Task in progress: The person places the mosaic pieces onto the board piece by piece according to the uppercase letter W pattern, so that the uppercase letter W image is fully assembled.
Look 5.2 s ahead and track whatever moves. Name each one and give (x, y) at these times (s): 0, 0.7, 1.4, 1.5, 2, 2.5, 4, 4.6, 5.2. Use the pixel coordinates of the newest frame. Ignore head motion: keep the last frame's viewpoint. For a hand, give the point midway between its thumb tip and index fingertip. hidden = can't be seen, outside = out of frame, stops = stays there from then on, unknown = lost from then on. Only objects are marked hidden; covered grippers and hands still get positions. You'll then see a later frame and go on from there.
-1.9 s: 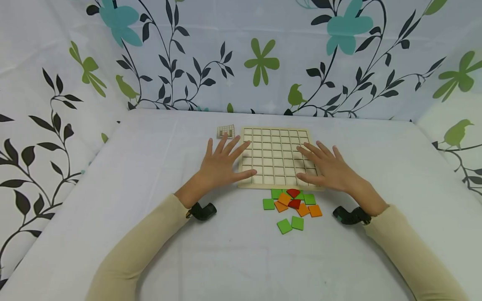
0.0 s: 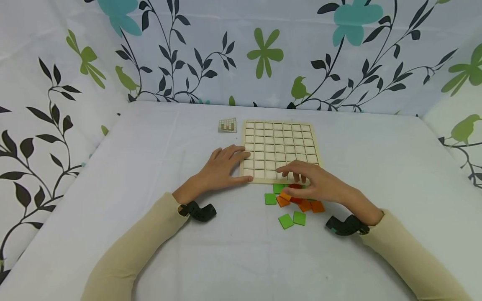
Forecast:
green square mosaic tile: (270, 199) (270, 199) (270, 199) (270, 199) (269, 199) (270, 200) (271, 193) (272, 189) (274, 183)
right hand: (278, 182) (274, 193) (269, 197) (268, 197) (266, 201) (265, 201) (267, 196) (269, 191) (270, 185)

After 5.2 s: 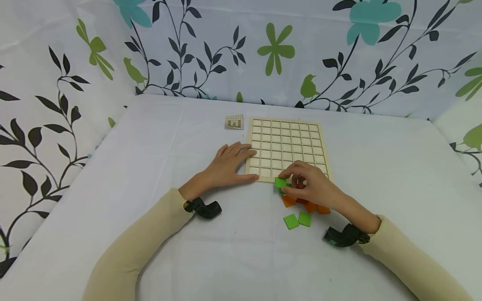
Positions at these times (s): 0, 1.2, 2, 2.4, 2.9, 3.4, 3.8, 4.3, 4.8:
green square mosaic tile: (281, 182) (280, 172) (279, 165) stops
right hand: (278, 185) (276, 173) (275, 167) (274, 166) (274, 165) (274, 164) (275, 164) (277, 167) (278, 168)

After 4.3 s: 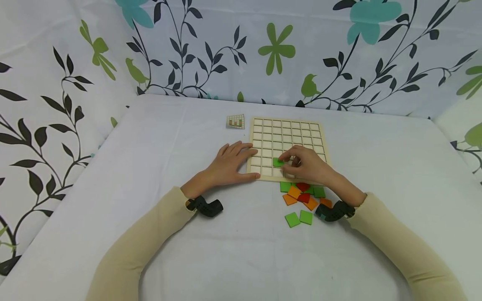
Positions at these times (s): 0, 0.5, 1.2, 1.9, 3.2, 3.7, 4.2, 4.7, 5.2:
right hand: (277, 166) (279, 167) (279, 172) (281, 178) (289, 194) stops

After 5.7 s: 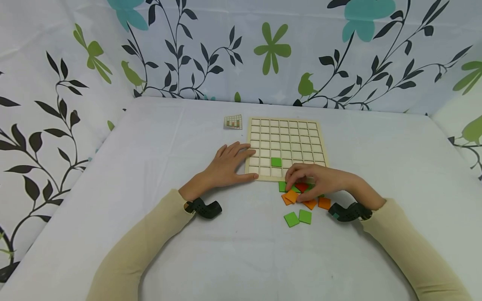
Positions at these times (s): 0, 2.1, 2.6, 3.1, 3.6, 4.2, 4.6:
orange square mosaic tile: (291, 196) (288, 180) (288, 174) (289, 167) (290, 165) stops
right hand: (289, 197) (286, 181) (286, 175) (286, 170) (287, 167) stops

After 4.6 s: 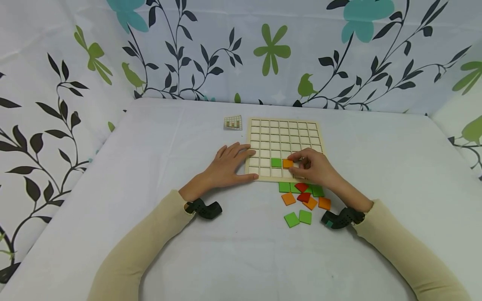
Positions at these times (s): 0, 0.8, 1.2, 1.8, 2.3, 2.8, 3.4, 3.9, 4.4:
right hand: (286, 165) (286, 164) (286, 163) (289, 167) (289, 170) (286, 175) (283, 184) stops

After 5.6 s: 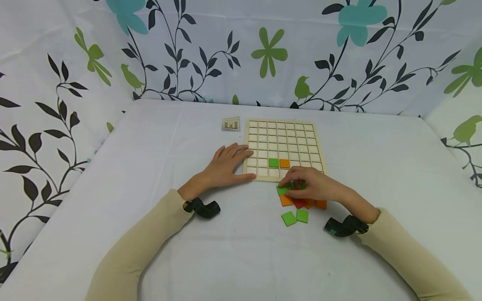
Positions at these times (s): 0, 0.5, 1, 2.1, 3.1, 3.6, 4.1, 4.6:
green square mosaic tile: (282, 191) (283, 192) (282, 193) (282, 193) (284, 185) (286, 179) (286, 174) (287, 167)
right hand: (279, 191) (280, 193) (277, 194) (275, 196) (279, 187) (281, 181) (281, 175) (282, 167)

